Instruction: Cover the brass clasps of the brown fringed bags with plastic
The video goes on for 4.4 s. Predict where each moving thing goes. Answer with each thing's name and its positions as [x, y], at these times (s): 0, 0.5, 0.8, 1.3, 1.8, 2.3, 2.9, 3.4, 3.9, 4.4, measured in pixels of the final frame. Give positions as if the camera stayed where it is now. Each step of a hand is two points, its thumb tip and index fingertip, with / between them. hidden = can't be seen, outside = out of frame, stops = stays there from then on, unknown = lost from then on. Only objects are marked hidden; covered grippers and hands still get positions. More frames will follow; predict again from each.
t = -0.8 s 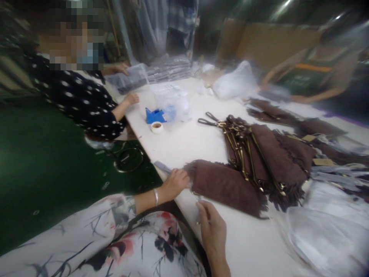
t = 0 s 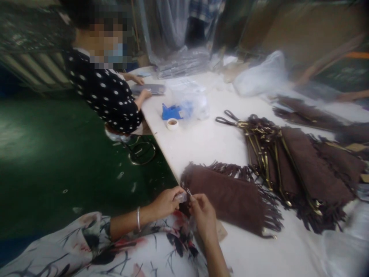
brown paper hang tag with string: [220, 231] [219, 230] [217, 228] [214, 226] [213, 225] [213, 225] [212, 225] [202, 220] [184, 196] [178, 194]
left hand: [179, 201]/[187, 198] [183, 200]/[180, 201] [182, 203]/[182, 199] [181, 205]/[183, 199] [181, 205]/[184, 200] [180, 206]/[184, 200] [182, 198]/[182, 200] [180, 194]/[180, 198] [174, 179]/[175, 185] [180, 177]/[181, 183]
right hand: [194, 197]/[193, 201] [192, 197]/[191, 200] [190, 201]/[189, 203] [186, 200]/[185, 203] [185, 199]/[186, 202] [185, 200]/[186, 201] [184, 199]/[184, 202] [201, 220]/[202, 223] [189, 194]/[189, 187] [186, 191]/[183, 194]

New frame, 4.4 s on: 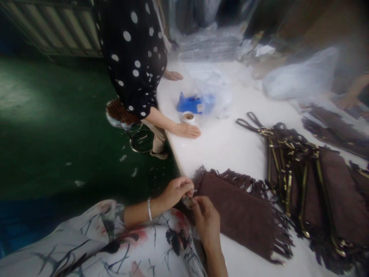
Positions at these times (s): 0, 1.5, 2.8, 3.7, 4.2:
brown fringed bag: [241, 214] [241, 214] [241, 214] [231, 209] [258, 215]
brown paper hang tag with string: [189, 202] [198, 209] [201, 210] hidden hidden
left hand: [193, 185]/[193, 191] [191, 202]/[198, 202] [203, 213]/[209, 204] [191, 190]/[197, 177] [240, 210]/[252, 208]
right hand: [197, 201]/[193, 202] [198, 222]/[199, 215] [206, 209]/[201, 212] [219, 231]/[220, 219] [264, 249]/[262, 240]

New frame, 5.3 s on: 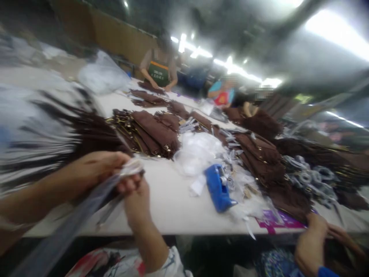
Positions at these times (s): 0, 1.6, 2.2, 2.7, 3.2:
brown fringed bag: [81, 142] [126, 194] [130, 192] [131, 188] [130, 187]
left hand: [127, 162]/[136, 169] [159, 194]/[164, 192] [162, 196]/[163, 188] [153, 192]/[152, 194] [154, 190]/[155, 192]
right hand: [123, 181]/[122, 176] [158, 212]/[156, 212] [171, 202]/[173, 192] [167, 191]/[166, 189] [161, 204]/[157, 200]

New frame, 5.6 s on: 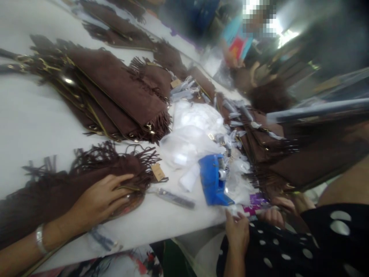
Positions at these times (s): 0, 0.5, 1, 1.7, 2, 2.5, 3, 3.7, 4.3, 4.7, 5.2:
brown fringed bag: [81, 196] [81, 196] [81, 196] [81, 196] [81, 196] [81, 196] [81, 196] [89, 198] stops
small clear plastic piece: [235, 210] [233, 212] [231, 213] hidden hidden hidden [133, 274] hidden hidden hidden hidden
left hand: [126, 199]/[134, 193] [126, 202]/[134, 195] [125, 202]/[134, 195] [126, 202]/[134, 195] [124, 202]/[133, 195] [107, 268]/[131, 243] outside [117, 197]/[130, 189] [121, 205]/[130, 196] [125, 202]/[125, 198] [124, 202]/[126, 199]

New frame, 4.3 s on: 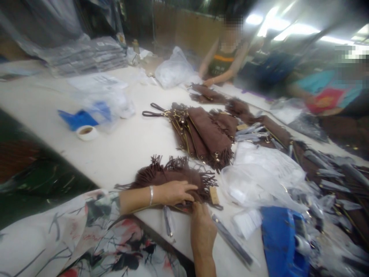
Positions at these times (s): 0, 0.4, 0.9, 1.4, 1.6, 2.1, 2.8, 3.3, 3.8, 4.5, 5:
brown fringed bag: [172, 185] [172, 184] [171, 186] [172, 186] [172, 186] [172, 186] [170, 185] [168, 186] [168, 188] [166, 193] [168, 195]
left hand: [187, 203]/[193, 201] [191, 202]/[190, 200] [190, 203]/[191, 201] [189, 202]/[192, 203] [189, 201]/[191, 203] [188, 199]/[190, 199] [190, 196]/[190, 195] [186, 198]/[187, 201] [187, 200]/[189, 200] [183, 202]/[182, 204] [201, 202]/[199, 207]
right hand: [197, 210]/[194, 206] [197, 210]/[193, 204] [196, 207]/[192, 204] [195, 207]/[192, 204] [195, 208]/[192, 206] [196, 206]/[190, 199] [194, 202]/[190, 197] [192, 204]/[193, 197] [194, 207]/[191, 199] [194, 211]/[193, 209] [197, 209]/[193, 210]

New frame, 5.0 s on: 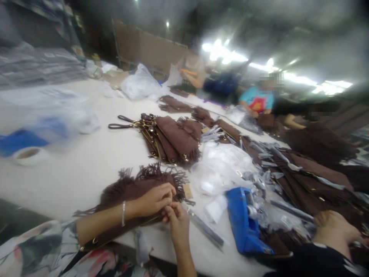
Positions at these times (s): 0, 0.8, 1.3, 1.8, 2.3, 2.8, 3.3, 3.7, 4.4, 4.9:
brown fringed bag: [138, 200] [155, 184] [155, 184] [155, 184] [141, 204] stops
coiled strap wrapped in plastic: hidden [267, 193] [258, 176] [219, 161] [174, 185] [127, 210] stops
left hand: [170, 199]/[169, 203] [252, 199]/[264, 201] [258, 187]/[263, 186] [216, 175]/[215, 171] [155, 204]/[156, 199] [160, 207]/[159, 205] [163, 210]/[160, 211] [164, 206]/[165, 211] [167, 210]/[169, 212] [163, 210]/[167, 210]

